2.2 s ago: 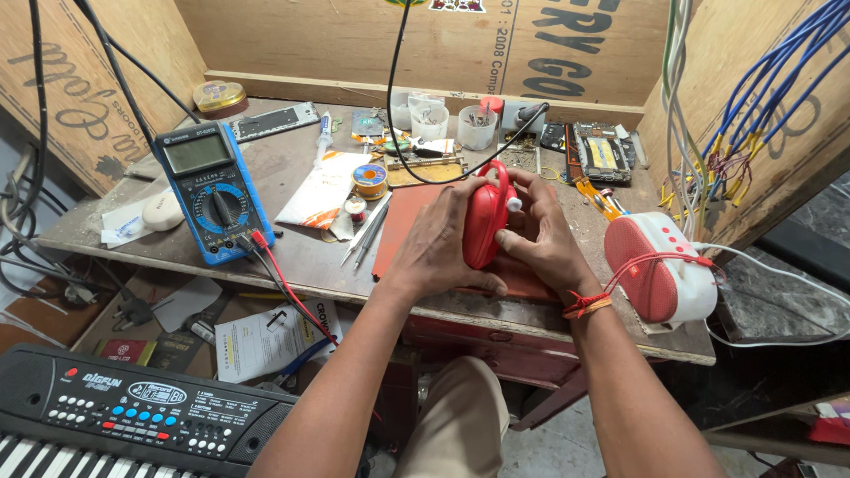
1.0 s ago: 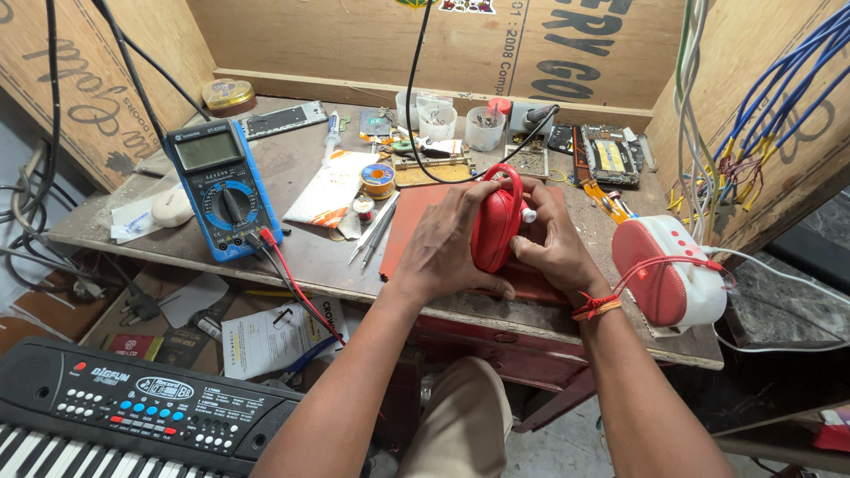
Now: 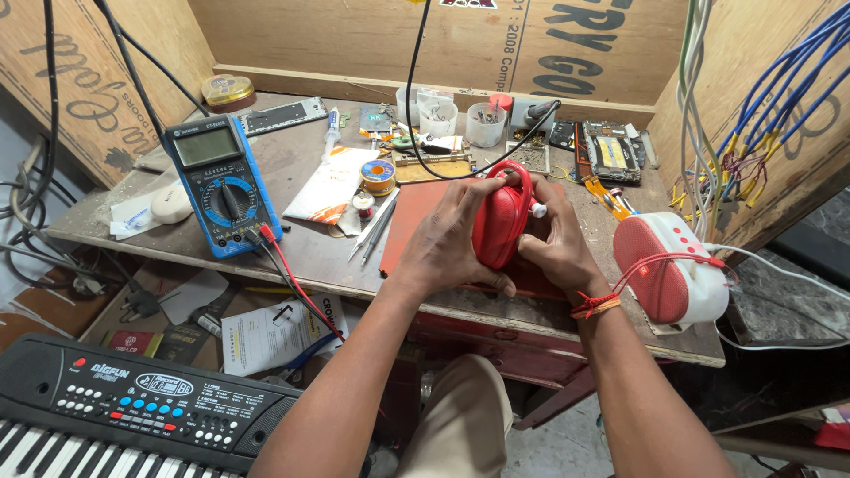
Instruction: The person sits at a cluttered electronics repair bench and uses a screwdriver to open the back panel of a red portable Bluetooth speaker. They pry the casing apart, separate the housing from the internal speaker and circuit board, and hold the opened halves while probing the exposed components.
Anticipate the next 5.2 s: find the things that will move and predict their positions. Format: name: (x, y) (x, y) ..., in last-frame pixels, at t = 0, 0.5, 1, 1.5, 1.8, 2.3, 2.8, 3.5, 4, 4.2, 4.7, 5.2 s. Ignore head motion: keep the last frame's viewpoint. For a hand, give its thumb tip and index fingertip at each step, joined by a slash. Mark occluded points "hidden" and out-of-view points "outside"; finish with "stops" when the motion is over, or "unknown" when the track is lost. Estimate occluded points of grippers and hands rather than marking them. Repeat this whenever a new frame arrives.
red speaker body with driver and circuit board: (505, 219) (500, 217) (499, 214) (484, 208) (474, 200) (459, 187) (454, 187) (458, 200) stops
red oval speaker front grille: (495, 226) (492, 224) (487, 219) (475, 212) (464, 203) hidden hidden hidden hidden hidden hidden hidden
red screwdriver with white cap: (537, 208) (546, 201) (533, 202) (540, 196) (549, 194) (577, 190) (564, 195) (585, 189) (596, 191) (605, 188) (599, 190) (577, 202)
left hand: (512, 295)/(503, 179) (513, 292)/(500, 178) (515, 284)/(495, 171) (509, 273)/(485, 167) (499, 261)/(479, 166) (478, 230)/(461, 157) (427, 179)/(461, 168) (416, 168)/(466, 183) (416, 168)/(467, 185) (417, 169)/(465, 183) (418, 167)/(466, 182) (430, 178)/(460, 154)
right hand: (519, 242)/(510, 178) (524, 239)/(515, 176) (516, 231)/(511, 177) (526, 210)/(515, 178) (541, 202)/(525, 173) (557, 194)/(555, 171) (542, 196)/(546, 180) (569, 182)/(575, 168) (580, 179)/(580, 168) (586, 176)/(585, 168) (584, 176)/(577, 174) (555, 186)/(551, 179)

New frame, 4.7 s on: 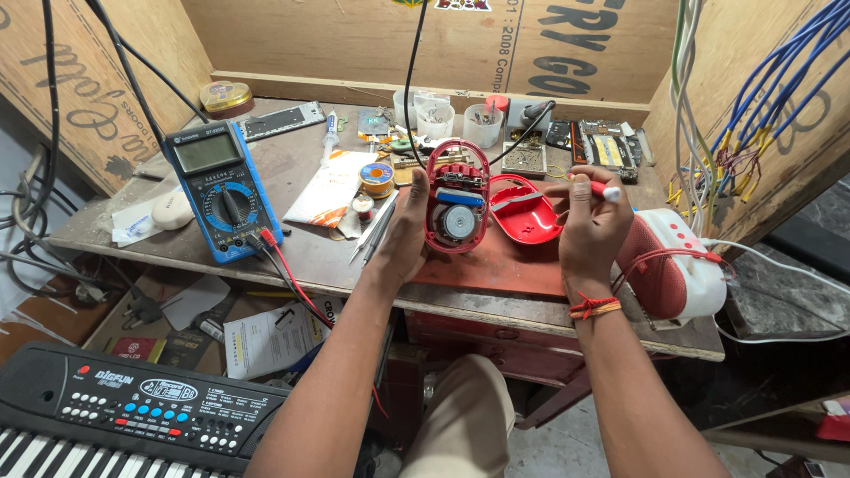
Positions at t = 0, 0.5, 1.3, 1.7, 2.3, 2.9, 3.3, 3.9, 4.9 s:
red speaker body with driver and circuit board: (457, 200) (459, 196) (459, 200) (455, 200) (452, 200) (451, 199) (446, 198) (449, 197) (478, 199)
red ribbed speaker back cover: (523, 212) (523, 212) (523, 212) (523, 212) (525, 210) (516, 232) (511, 230) (527, 212) (506, 244)
red screwdriver with white cap: (595, 187) (574, 200) (530, 214) (605, 204) (576, 209) (565, 211) (543, 218) (578, 207) (529, 228)
left hand: (416, 169)/(464, 182) (428, 180)/(457, 155) (427, 189)/(456, 157) (423, 189)/(456, 159) (421, 190)/(454, 161) (419, 188)/(451, 158) (414, 187)/(446, 159) (414, 186)/(445, 158) (468, 210)/(469, 167)
right hand: (580, 174)/(573, 173) (551, 185)/(548, 178) (513, 203)/(516, 197) (562, 199)/(586, 182) (514, 238)/(565, 186) (485, 260)/(541, 199) (491, 261)/(538, 199) (515, 244)/(572, 177) (480, 271)/(517, 195)

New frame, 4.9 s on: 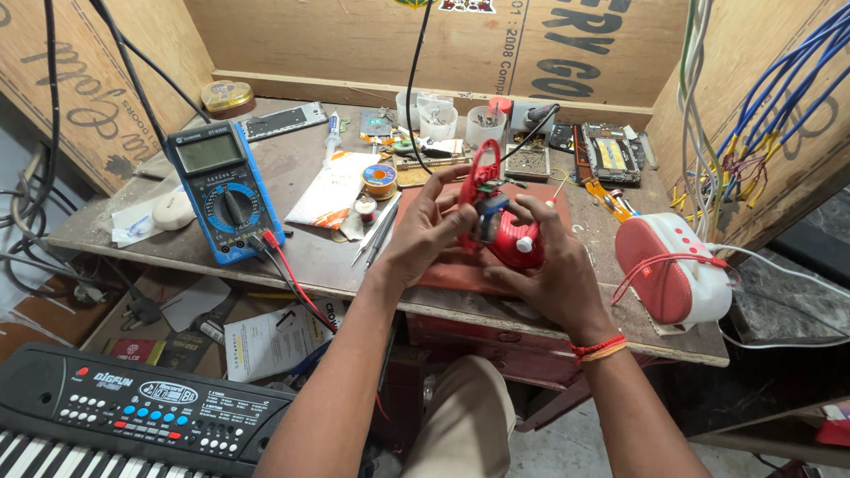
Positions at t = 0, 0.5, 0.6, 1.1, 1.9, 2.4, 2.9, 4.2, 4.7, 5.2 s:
red speaker body with driver and circuit board: (481, 202) (504, 207) (506, 206) (502, 205) (509, 200) (506, 200) (493, 201) (500, 209) (498, 200) (509, 185)
red oval speaker front grille: (467, 199) (491, 213) (494, 213) (491, 214) (496, 205) (493, 206) (481, 207) (488, 217) (489, 207) (505, 192)
red screwdriver with white cap: (533, 231) (526, 232) (525, 232) (526, 235) (535, 229) (533, 229) (538, 230) (527, 215) (556, 206) (568, 209)
left hand: (472, 213)/(472, 169) (494, 261)/(488, 173) (496, 265)/(489, 170) (499, 265)/(486, 165) (495, 258)/(478, 167) (495, 257)/(476, 169) (492, 255)/(476, 169) (497, 269)/(485, 174) (502, 258)/(475, 166) (487, 232)/(462, 155)
right hand: (483, 274)/(520, 198) (497, 261)/(522, 195) (503, 260)/(522, 195) (512, 255)/(519, 191) (526, 241)/(527, 198) (522, 239)/(522, 197) (508, 245)/(522, 197) (486, 257)/(506, 183) (491, 247)/(534, 179) (518, 217)/(549, 183)

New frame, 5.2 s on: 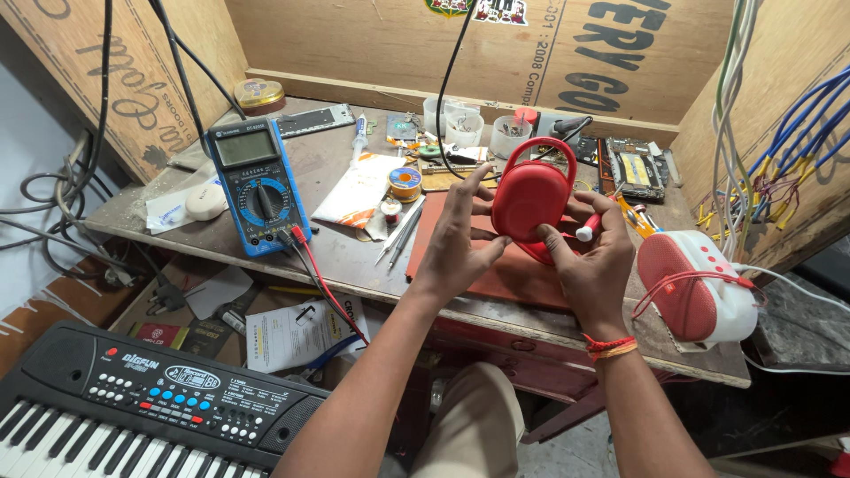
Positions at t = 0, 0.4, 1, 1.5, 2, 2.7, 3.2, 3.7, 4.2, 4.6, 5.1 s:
red speaker body with driver and circuit board: (534, 195) (530, 194) (524, 202) (516, 214) (514, 225) (494, 213) (492, 213) (491, 215) (498, 223) (505, 228) (513, 223)
red oval speaker front grille: (530, 202) (534, 200) (532, 208) (529, 218) (528, 227) (506, 215) (504, 214) (505, 216) (510, 222) (526, 227) (544, 220)
red screwdriver with white cap: (592, 222) (580, 219) (565, 224) (553, 231) (549, 233) (601, 244) (581, 267) (572, 273) (577, 249) (576, 243) (593, 247)
left hand: (509, 240)/(489, 163) (514, 244)/(494, 171) (523, 259)/(509, 184) (531, 274)/(506, 189) (535, 288)/(515, 180) (522, 258)/(486, 156) (521, 257)/(488, 154) (518, 257)/(496, 166) (528, 267)/(494, 174) (530, 284)/(502, 184) (528, 279)/(501, 182)
right hand: (541, 227)/(574, 196) (525, 237)/(565, 190) (530, 238)/(552, 193) (519, 252)/(536, 195) (525, 260)/(530, 199) (576, 220)/(566, 218) (548, 247)/(539, 241) (545, 250)/(538, 241) (537, 243)/(546, 213) (529, 253)/(545, 208) (550, 242)/(566, 204)

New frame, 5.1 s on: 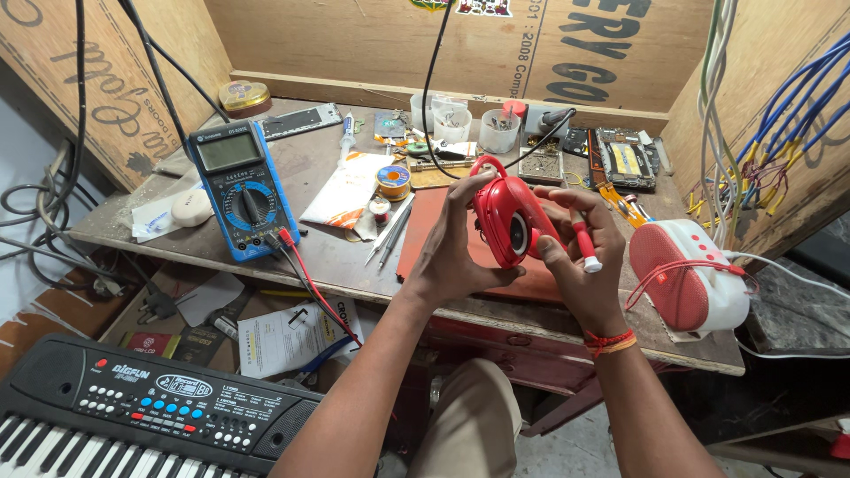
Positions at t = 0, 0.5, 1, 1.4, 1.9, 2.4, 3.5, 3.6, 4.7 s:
red speaker body with driver and circuit board: (502, 218) (505, 215) (508, 217) (508, 217) (496, 208) (492, 205) (499, 205) (500, 205) (473, 207)
red oval speaker front grille: (533, 214) (538, 214) (549, 214) (565, 202) (600, 190) (583, 208) hidden hidden hidden
red screwdriver with white cap: (583, 239) (586, 248) (594, 254) (610, 254) (625, 227) (600, 224) (589, 240) (593, 244) (605, 245)
left hand: (520, 274)/(488, 177) (519, 272)/(484, 182) (521, 273)/(487, 186) (522, 272)/(484, 184) (519, 265)/(466, 175) (518, 262)/(461, 175) (520, 262)/(470, 180) (520, 261)/(470, 176) (503, 253)/(458, 165)
right hand: (540, 236)/(555, 197) (534, 242)/(560, 203) (551, 236)/(567, 203) (586, 229)/(585, 201) (590, 200)/(618, 186) (568, 219)/(604, 195) (539, 226)/(550, 206) (539, 226)/(553, 207) (578, 211)/(561, 204)

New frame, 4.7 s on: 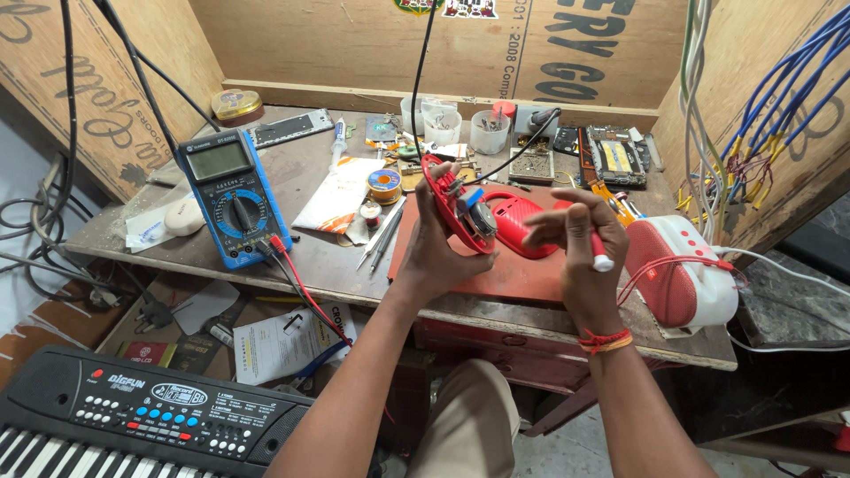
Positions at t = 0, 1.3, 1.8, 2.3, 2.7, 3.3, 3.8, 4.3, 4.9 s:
red speaker body with driver and circuit board: (464, 208) (458, 199) (464, 202) (454, 198) (438, 192) (439, 192) (453, 197) (458, 199) (465, 204)
red screwdriver with white cap: (595, 243) (542, 242) (544, 237) (550, 230) (526, 238) (524, 241) (534, 246) (536, 250) (540, 241)
left hand: (495, 254)/(448, 167) (491, 254)/(446, 164) (493, 260)/(455, 168) (489, 247)/(440, 161) (479, 237)/(423, 160) (478, 238)/(421, 159) (490, 246)/(439, 160) (490, 250)/(446, 166) (490, 252)/(457, 168)
right hand: (568, 210)/(550, 203) (495, 235)/(509, 215) (500, 237)/(512, 219) (508, 229)/(522, 214) (500, 242)/(505, 226) (503, 238)/(505, 227) (495, 234)/(507, 221) stops

